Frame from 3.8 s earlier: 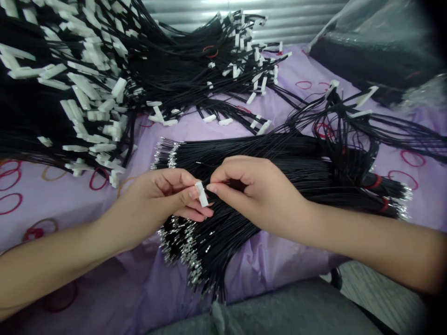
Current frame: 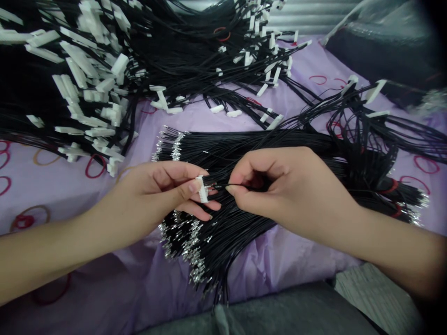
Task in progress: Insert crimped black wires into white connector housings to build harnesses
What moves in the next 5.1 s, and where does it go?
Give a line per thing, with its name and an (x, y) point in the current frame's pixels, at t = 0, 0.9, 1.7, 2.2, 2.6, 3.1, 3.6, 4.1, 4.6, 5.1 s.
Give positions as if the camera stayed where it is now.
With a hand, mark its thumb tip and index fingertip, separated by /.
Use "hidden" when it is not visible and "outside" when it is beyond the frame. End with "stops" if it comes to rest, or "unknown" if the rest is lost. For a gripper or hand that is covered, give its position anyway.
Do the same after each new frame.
single crimped black wire: (223, 187) (222, 188) (223, 188) (223, 186) (222, 187) (216, 189) (213, 190) (212, 186) (216, 183) (216, 184)
left hand: (222, 187)/(222, 187) (214, 186)/(222, 187) (214, 187)/(222, 187) (212, 187)/(224, 186) (211, 187)/(220, 188) (212, 188)/(221, 188) (210, 188)/(217, 190) (216, 186)/(216, 187) (215, 179)/(215, 177) (214, 182)/(218, 176)
right hand: (235, 192)/(239, 199) (229, 192)/(233, 203) (230, 189)/(238, 199) (228, 192)/(239, 201) (227, 192)/(237, 201) (222, 189)/(227, 200) (222, 190)/(222, 202) (218, 184)/(220, 196) (222, 192)/(221, 199) (227, 190)/(234, 200)

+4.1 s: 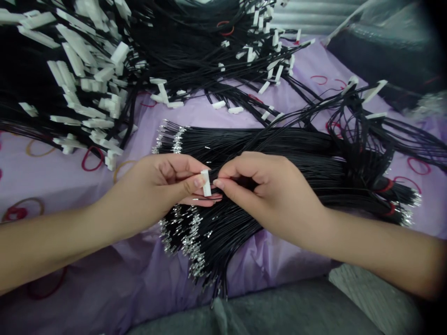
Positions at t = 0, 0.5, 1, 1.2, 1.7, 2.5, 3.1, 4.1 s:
white connector housing with black wires: (206, 183) (204, 177) (203, 180) (202, 181) (203, 181) (205, 192) (206, 193) (204, 183)
single crimped black wire: hidden hidden hidden hidden hidden hidden (225, 162) (223, 188)
left hand: (217, 181)/(217, 182) (217, 173)/(217, 172) (216, 177)/(220, 171) (214, 178)/(218, 174) (212, 178)/(217, 173) (218, 196)/(232, 187) (222, 196)/(228, 185) (218, 182)/(219, 176)
right hand: (219, 179)/(220, 192) (223, 187)/(222, 194) (229, 185)/(235, 196) (225, 191)/(241, 204) (226, 186)/(235, 196) (224, 165)/(222, 155) (228, 160)/(228, 165) (235, 188)/(234, 201)

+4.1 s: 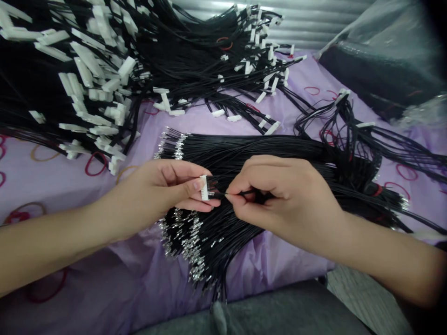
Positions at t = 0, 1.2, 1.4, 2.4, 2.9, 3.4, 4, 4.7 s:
white connector housing with black wires: (205, 188) (204, 188) (205, 188) (187, 174) (176, 167) (184, 164) (193, 162) (194, 175)
right hand: (235, 193)/(234, 205) (223, 194)/(223, 199) (223, 192)/(226, 200) (355, 208)/(345, 182) outside (381, 123)/(359, 104) (212, 212)/(212, 210) (213, 236)/(218, 238)

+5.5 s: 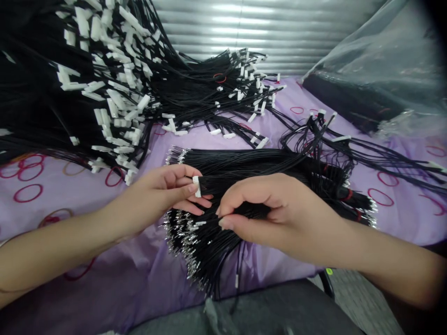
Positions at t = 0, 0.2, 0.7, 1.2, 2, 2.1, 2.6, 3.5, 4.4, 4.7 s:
small bunch of crimped black wires: (218, 219) (213, 208) (220, 185) (218, 192) stops
right hand: (219, 219)/(219, 226) (223, 211)/(229, 221) (229, 189)/(232, 195) (229, 193)/(231, 200) (229, 194)/(232, 203) (228, 193)/(232, 202) (226, 195)/(232, 203) (226, 194)/(229, 202) (228, 195)/(230, 200) (229, 196)/(230, 203)

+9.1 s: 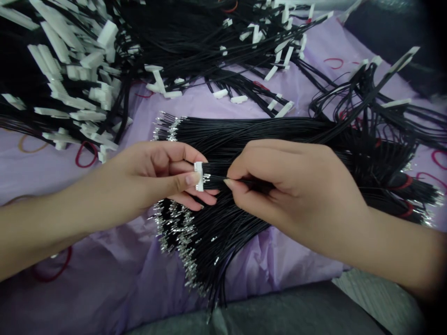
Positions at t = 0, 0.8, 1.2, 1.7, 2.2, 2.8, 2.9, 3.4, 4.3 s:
left hand: (207, 178)/(214, 171) (209, 177)/(214, 174) (210, 177)/(214, 172) (218, 181)/(217, 175) (212, 179)/(216, 174) (207, 181)/(215, 174) (208, 181)/(215, 176) (207, 180)/(215, 175) (208, 184)/(208, 177)
right hand: (232, 177)/(238, 192) (233, 179)/(239, 196) (230, 180)/(236, 192) (224, 177)/(232, 191) (220, 176)/(229, 191) (217, 179)/(226, 194) (218, 178)/(227, 195) (217, 184)/(226, 191) (214, 182)/(218, 191)

